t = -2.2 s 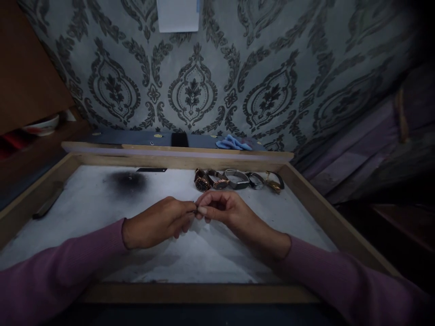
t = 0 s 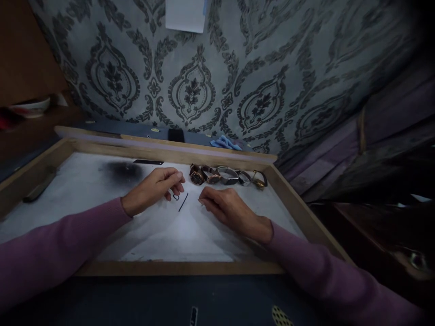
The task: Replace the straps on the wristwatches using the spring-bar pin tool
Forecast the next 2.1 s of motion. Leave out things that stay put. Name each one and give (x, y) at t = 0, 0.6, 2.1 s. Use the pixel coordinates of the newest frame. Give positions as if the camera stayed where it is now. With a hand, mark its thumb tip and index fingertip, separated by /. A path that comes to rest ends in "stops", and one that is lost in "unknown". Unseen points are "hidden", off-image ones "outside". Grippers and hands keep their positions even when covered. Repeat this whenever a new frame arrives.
left hand: (186, 174)/(184, 185) (187, 180)/(186, 191) (203, 209)/(201, 213)
right hand: (201, 200)/(203, 205) (199, 194)/(205, 210) (208, 179)/(204, 192)

